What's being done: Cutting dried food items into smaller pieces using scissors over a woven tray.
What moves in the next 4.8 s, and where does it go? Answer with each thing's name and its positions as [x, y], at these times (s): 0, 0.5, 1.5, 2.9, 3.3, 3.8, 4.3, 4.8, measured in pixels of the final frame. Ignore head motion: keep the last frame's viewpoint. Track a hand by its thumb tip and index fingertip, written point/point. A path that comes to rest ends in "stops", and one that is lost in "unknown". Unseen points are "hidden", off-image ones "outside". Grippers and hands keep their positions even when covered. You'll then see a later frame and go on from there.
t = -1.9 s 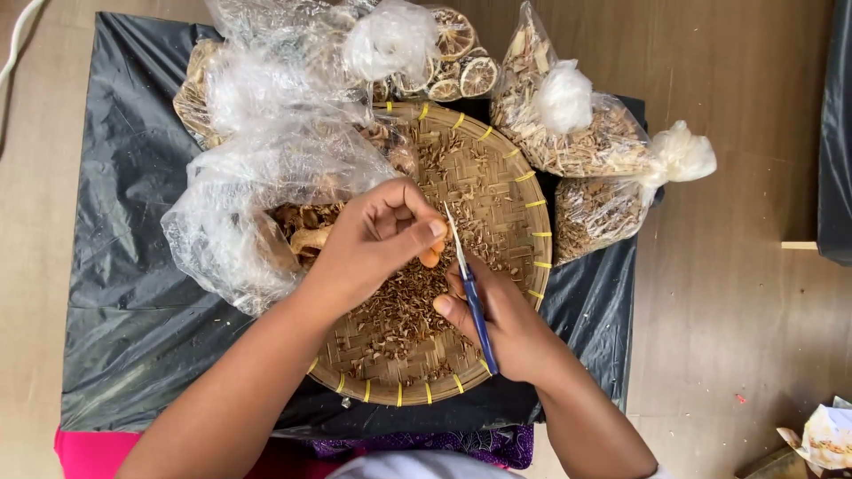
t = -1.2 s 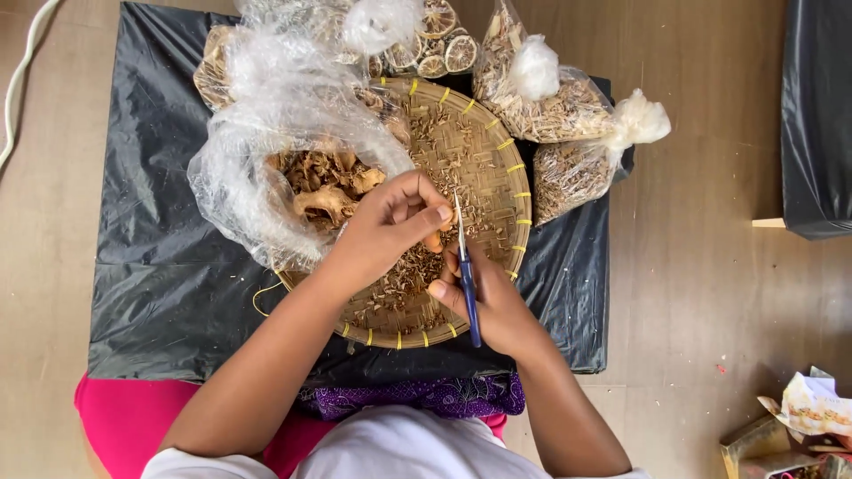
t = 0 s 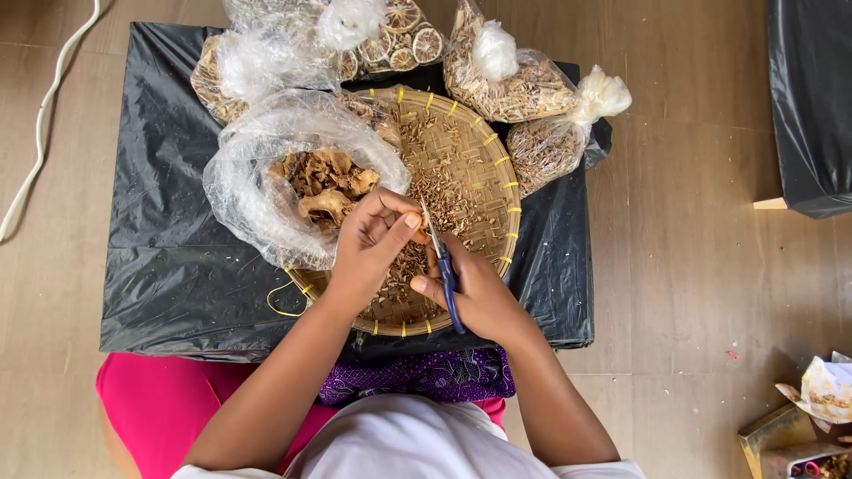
blue-handled scissors: [443, 261] [434, 268] stops
left hand: [414, 217]/[418, 215] [408, 219]/[407, 221] [404, 221]/[400, 216] [412, 227]/[409, 216] [412, 222]/[408, 213] [416, 224]/[408, 216] [405, 219]/[402, 215] [415, 230]/[401, 218]
right hand: [410, 276]/[423, 263] [405, 269]/[417, 276] [400, 291]/[416, 282] [409, 274]/[422, 282] [413, 277]/[425, 283] [409, 271]/[424, 280] [406, 280]/[422, 285] [408, 286]/[418, 283]

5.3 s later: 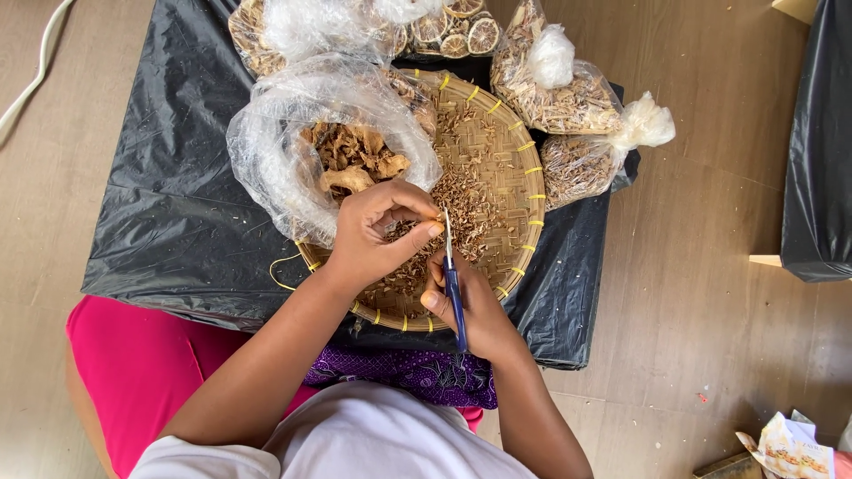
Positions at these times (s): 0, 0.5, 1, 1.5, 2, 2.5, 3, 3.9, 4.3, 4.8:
small orange-brown dried slice: [439, 222] [438, 219] [437, 220] [436, 215] [441, 219] [426, 187] [437, 213] stops
left hand: [440, 227]/[434, 214] [439, 223]/[436, 211] [434, 221]/[436, 211] [435, 219]/[437, 206] [441, 224]/[441, 209] [419, 186]/[420, 177] [435, 215]/[428, 206] [432, 215]/[429, 205] [438, 220]/[438, 207] [436, 216]/[435, 199]

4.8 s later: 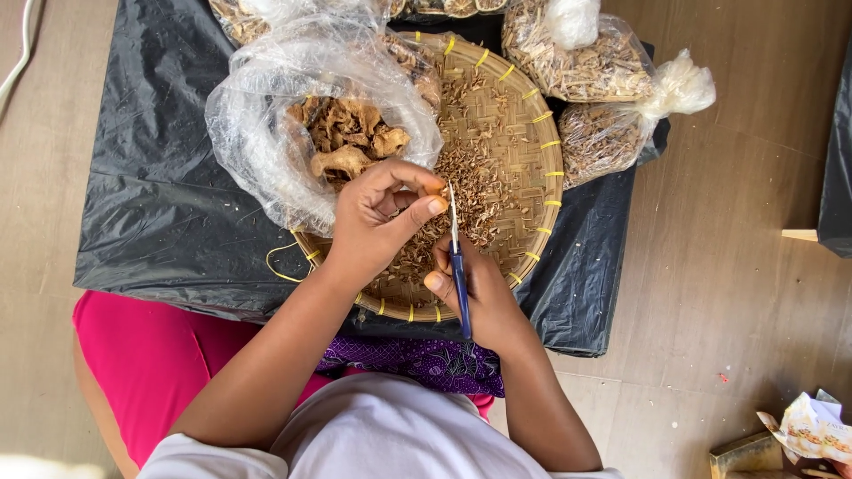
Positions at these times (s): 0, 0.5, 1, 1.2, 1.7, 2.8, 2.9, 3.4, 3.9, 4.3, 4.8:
left hand: [441, 201]/[439, 181] [437, 197]/[432, 182] [434, 200]/[428, 182] [437, 204]/[425, 189] [437, 206]/[432, 191] [432, 201]/[432, 185] [439, 205]/[437, 192] [438, 205]/[436, 187] [437, 201]/[422, 187] [439, 201]/[432, 183] [437, 202]/[429, 182]
right hand: [426, 267]/[437, 270] [421, 272]/[429, 266] [418, 276]/[426, 267] [418, 278]/[425, 266] [421, 283]/[423, 264] [422, 278]/[437, 277] [422, 281]/[433, 275] [426, 263]/[437, 273] [420, 285]/[434, 277] [427, 272]/[438, 277] [424, 275]/[436, 275]

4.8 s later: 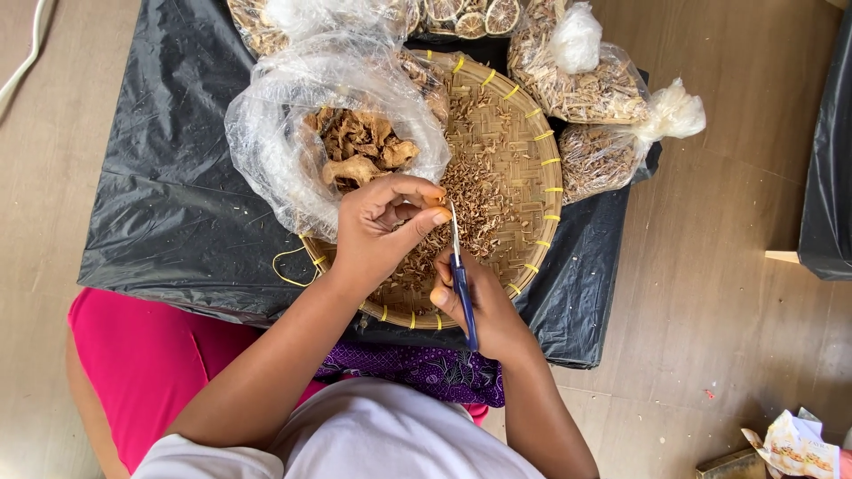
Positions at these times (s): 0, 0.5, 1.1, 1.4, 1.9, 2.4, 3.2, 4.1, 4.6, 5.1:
blue-handled scissors: [459, 270] [460, 271] [458, 267] [462, 237] [464, 205] [463, 203] [478, 248] [466, 257] [467, 249] [489, 253]
small orange-brown dried slice: [443, 206] [449, 212] [440, 208] [425, 189] [428, 154] [425, 153] [452, 200] [420, 227] [442, 220] [479, 190]
left hand: [445, 212]/[439, 193] [450, 221]/[445, 199] [442, 213]/[437, 194] [427, 192]/[418, 177] [433, 158]/[418, 145] [430, 159]/[413, 145] [401, 248]/[453, 191] [411, 230]/[431, 219] [435, 221]/[445, 217] [471, 192]/[473, 193]
right hand: [430, 282]/[440, 283] [435, 274]/[441, 283] [425, 276]/[429, 271] [433, 266]/[443, 244] [439, 225]/[451, 206] [438, 224]/[451, 208] [442, 258]/[459, 227] [442, 256]/[469, 236] [435, 261]/[459, 229] [457, 272]/[458, 250]

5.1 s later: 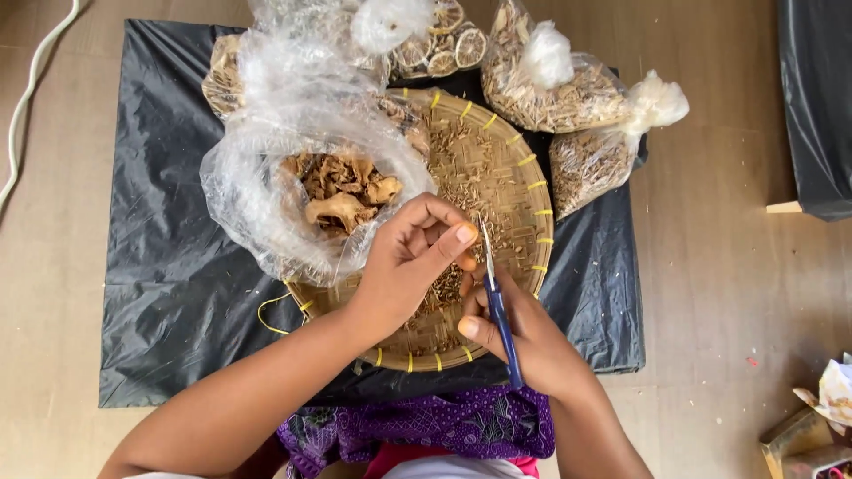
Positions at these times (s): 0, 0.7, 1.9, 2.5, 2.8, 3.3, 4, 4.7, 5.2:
blue-handled scissors: [494, 293] [473, 300] [478, 293] [478, 290] [479, 291] [479, 289] [478, 293] stops
small orange-brown dried slice: [473, 228] [456, 233] [464, 238] [461, 232] [465, 232] [464, 229] stops
left hand: [465, 231]/[467, 232] [450, 225]/[444, 227] [465, 244]/[453, 236] [461, 237]/[455, 228] [464, 238]/[462, 223] [462, 235]/[457, 225] [458, 234]/[456, 226] [459, 237]/[459, 230] [454, 235]/[451, 224]
right hand: [461, 315]/[461, 291] [436, 323]/[441, 297] [441, 319]/[456, 300] [451, 309]/[462, 309] [451, 315]/[455, 305] [445, 305]/[466, 308] [447, 317]/[455, 302] [449, 314]/[472, 316] [453, 310]/[459, 310]

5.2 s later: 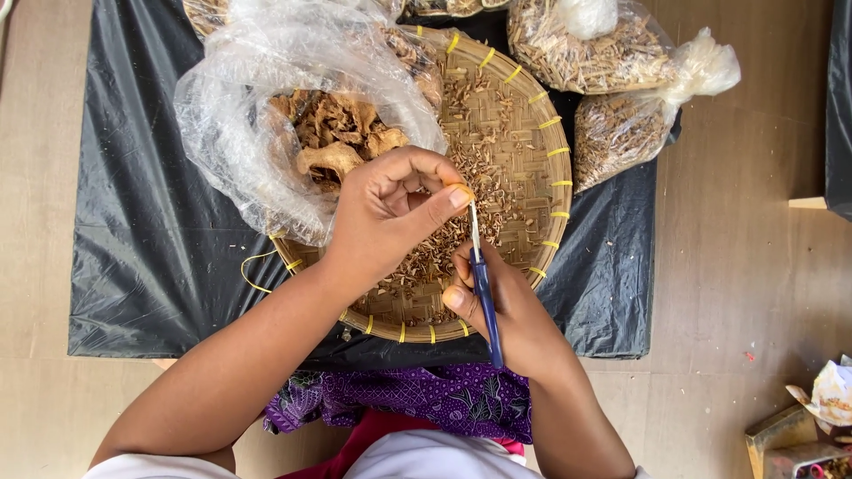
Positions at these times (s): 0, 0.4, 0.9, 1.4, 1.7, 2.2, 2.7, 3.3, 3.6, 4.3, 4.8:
right hand: [452, 280]/[459, 280] [450, 272]/[459, 277] [446, 277]/[450, 277] [441, 269]/[450, 281] [441, 261]/[450, 278] [443, 271]/[450, 280] [446, 269]/[453, 276] [437, 283]/[457, 284] [440, 268]/[453, 279] stops

